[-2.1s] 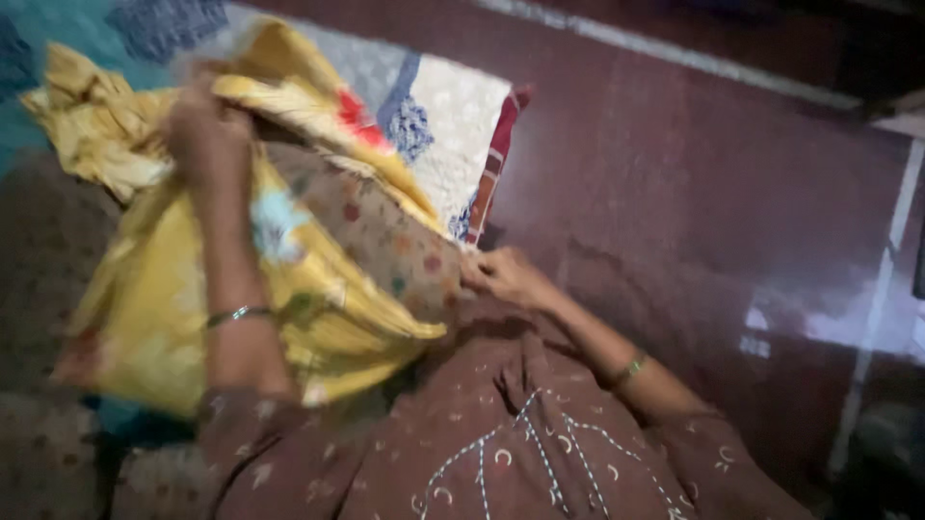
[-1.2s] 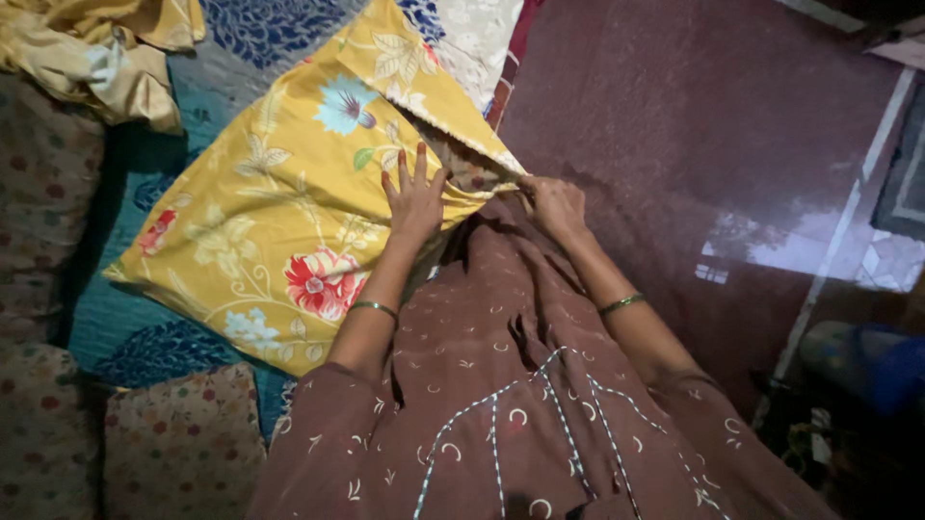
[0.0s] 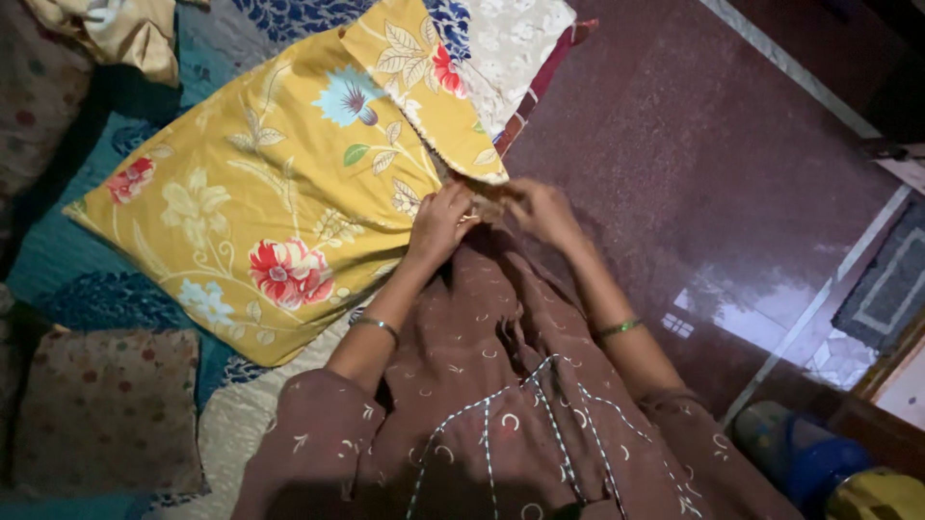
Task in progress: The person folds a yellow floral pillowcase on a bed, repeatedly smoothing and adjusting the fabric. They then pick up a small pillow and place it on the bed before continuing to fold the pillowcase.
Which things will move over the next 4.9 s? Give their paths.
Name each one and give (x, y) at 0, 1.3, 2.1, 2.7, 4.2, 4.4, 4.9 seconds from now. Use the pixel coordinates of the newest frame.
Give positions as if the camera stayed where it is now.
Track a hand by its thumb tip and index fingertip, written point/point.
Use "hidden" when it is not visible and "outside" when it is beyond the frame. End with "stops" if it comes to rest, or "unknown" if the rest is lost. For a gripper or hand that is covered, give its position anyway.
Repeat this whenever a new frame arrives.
pillow in yellow floral pillowcase: (289, 188) (288, 187) (308, 192) (308, 210) (313, 178) (324, 172) (336, 156)
left hand: (475, 220)/(472, 200) (418, 243)/(369, 180) (406, 253)/(404, 204) (433, 247)/(424, 214) (436, 65)/(423, 46) (441, 66)/(418, 22) outside/(398, 8)
right hand: (505, 206)/(499, 190) (491, 176)/(497, 162) (496, 219)/(499, 210) (457, 189)/(465, 171) (507, 217)/(494, 218) (499, 221)/(488, 228) (528, 205)/(527, 213)

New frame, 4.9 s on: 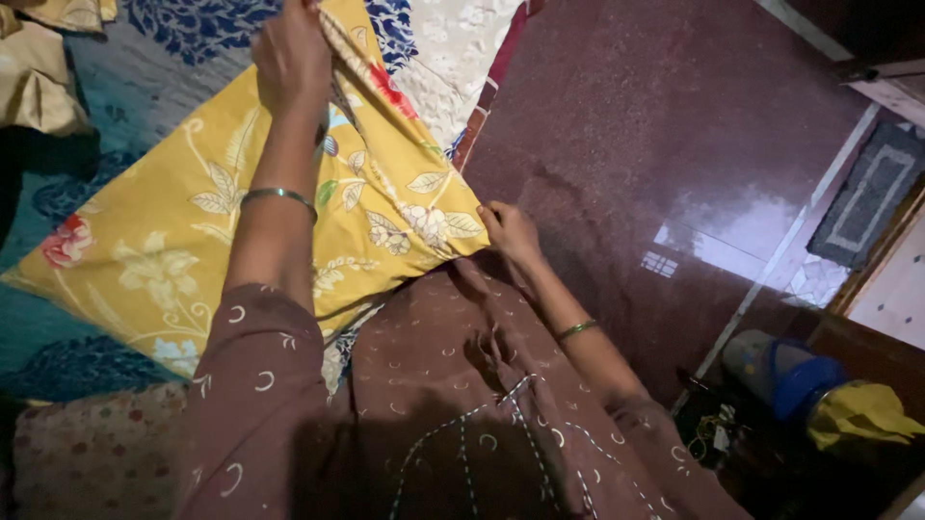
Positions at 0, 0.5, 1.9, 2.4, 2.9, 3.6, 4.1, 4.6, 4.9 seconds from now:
pillow in yellow floral pillowcase: (260, 195) (248, 211) (263, 232) (255, 210) (243, 219) (266, 187) (277, 179) stops
left hand: (304, 7)/(300, 17) (353, 192)/(334, 173) (250, 273)/(238, 261) (204, 337)/(183, 352) (160, 341)/(119, 332) (198, 286)/(136, 277) (201, 311)/(223, 304) (208, 306)/(211, 313) (209, 295)/(153, 304)
right hand: (482, 212)/(482, 218) (470, 221)/(472, 206) (438, 243)/(441, 210) (430, 205)/(454, 162) (428, 215)/(436, 178) (458, 235)/(484, 201) (430, 227)/(455, 217) (454, 226)/(465, 230) (451, 235)/(465, 222)

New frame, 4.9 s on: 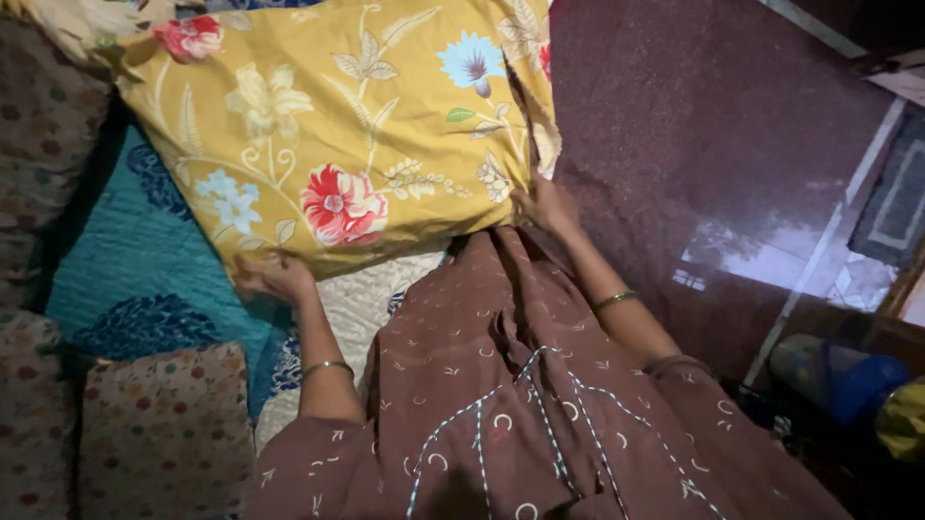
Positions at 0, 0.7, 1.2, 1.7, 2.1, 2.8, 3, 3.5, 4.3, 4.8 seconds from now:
pillow in yellow floral pillowcase: (347, 133) (346, 135) (344, 142) (341, 147) (331, 147) (333, 136) (340, 145) (352, 123) (374, 126) (357, 142)
left hand: (282, 249)/(234, 252) (469, 172)/(437, 119) (482, 110)/(500, 91) (514, 89)/(513, 91) (515, 99)/(511, 91) (461, 213)/(429, 148) (458, 212)/(431, 152) (378, 202)/(334, 166) (299, 135)/(233, 137) (264, 115)/(198, 110)
right hand: (513, 190)/(525, 181) (520, 144)/(526, 111) (508, 129)/(517, 114) (480, 136)/(481, 106) (501, 127)/(499, 99) (474, 196)/(492, 161) (481, 193)/(512, 151) (421, 150)/(427, 83) (335, 25)/outside (338, 35)/outside

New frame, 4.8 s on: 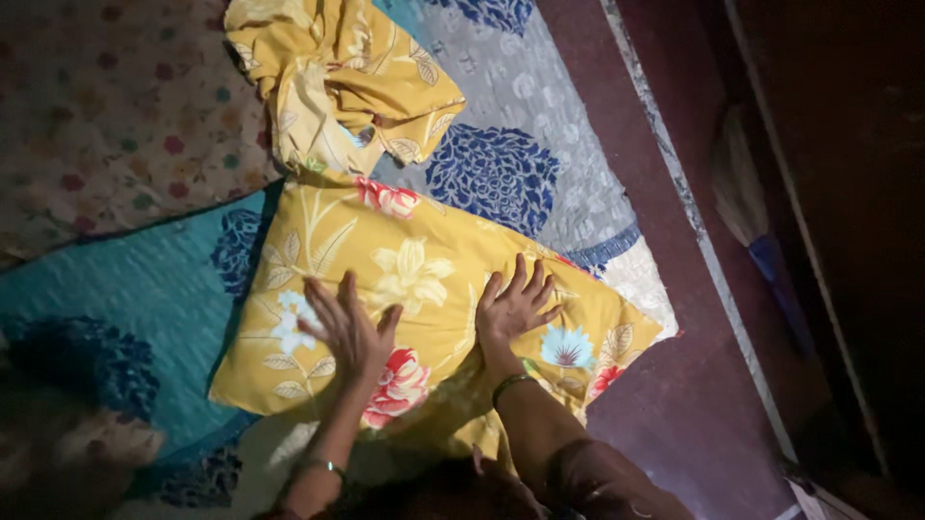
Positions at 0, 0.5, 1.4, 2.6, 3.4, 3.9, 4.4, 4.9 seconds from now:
pillow in yellow floral pillowcase: (426, 318) (426, 318) (426, 318) (426, 318) (426, 318) (426, 318) (426, 318) (465, 363)
crumpled bunch of yellow floral pillowcases: (344, 84) (323, 99) (423, 121) (604, 491) outside outside outside outside
left hand: (398, 304)/(347, 270) (394, 131)/(399, 117) (446, 189)/(425, 145) outside outside outside outside outside
right hand: (495, 274)/(519, 257) (492, 284)/(517, 267) (475, 281)/(499, 260) outside outside outside outside outside

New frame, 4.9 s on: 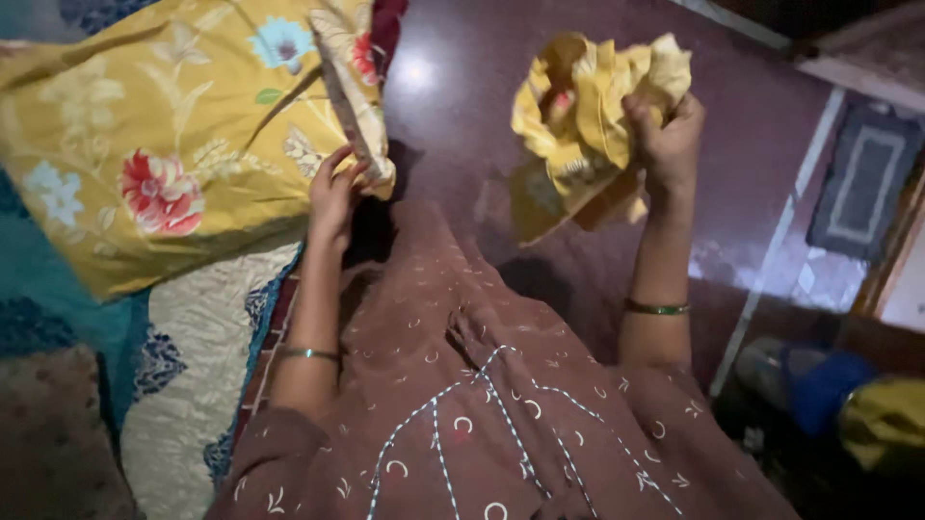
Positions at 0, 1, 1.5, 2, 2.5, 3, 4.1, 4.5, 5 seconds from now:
pillow in yellow floral pillowcase: (195, 130) (180, 110) stops
crumpled bunch of yellow floral pillowcases: (596, 127) (376, 130) (413, 50) (260, 98) (328, 119) (330, 111) (373, 164) (430, 169) (585, 264)
large beige flower-print pillow: outside outside outside outside outside outside (180, 233) (239, 215) (375, 208)
left hand: (355, 167)/(350, 149) (148, 287)/(163, 281) (154, 333)/(168, 325) (185, 344)/(201, 329) (51, 333)/(63, 331) outside (85, 316)/(131, 302) (211, 262)/(251, 254) (391, 246)/(419, 254)
right hand: (632, 89)/(638, 93) (336, 82)/(335, 64) (412, 16)/outside (116, 73)/(112, 49) (124, 183)/(141, 173) (138, 166)/(164, 166) (269, 178)/(282, 197) (336, 202)/(347, 199) (549, 222)/(539, 209)

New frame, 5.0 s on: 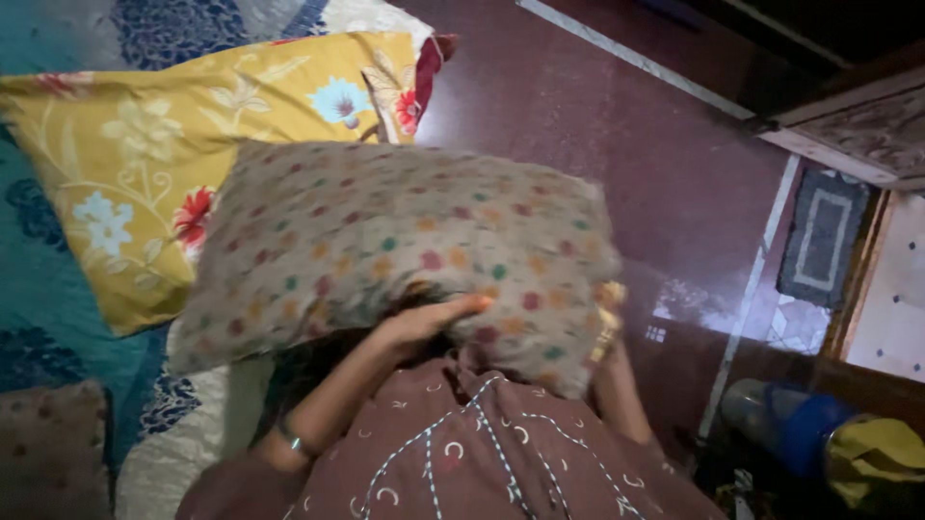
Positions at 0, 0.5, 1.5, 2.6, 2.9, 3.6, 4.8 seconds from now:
crumpled bunch of yellow floral pillowcases: (610, 315) (681, 296) (559, 220) (581, 175) stops
large beige flower-print pillow: (405, 260) (660, 215) (467, 237) (467, 237) hidden hidden hidden
beige flower-print pillow: outside outside outside outside outside (81, 412) (599, 252)
left hand: (479, 301)/(490, 307) (566, 226)/(566, 213) (271, 379)/(282, 376) outside outside outside/(142, 515) (601, 296)/(576, 238)
right hand: (598, 279)/(582, 267) (741, 233)/(723, 224) (631, 183)/(625, 182) outside outside (219, 315)/(228, 302) (664, 301)/(658, 283)

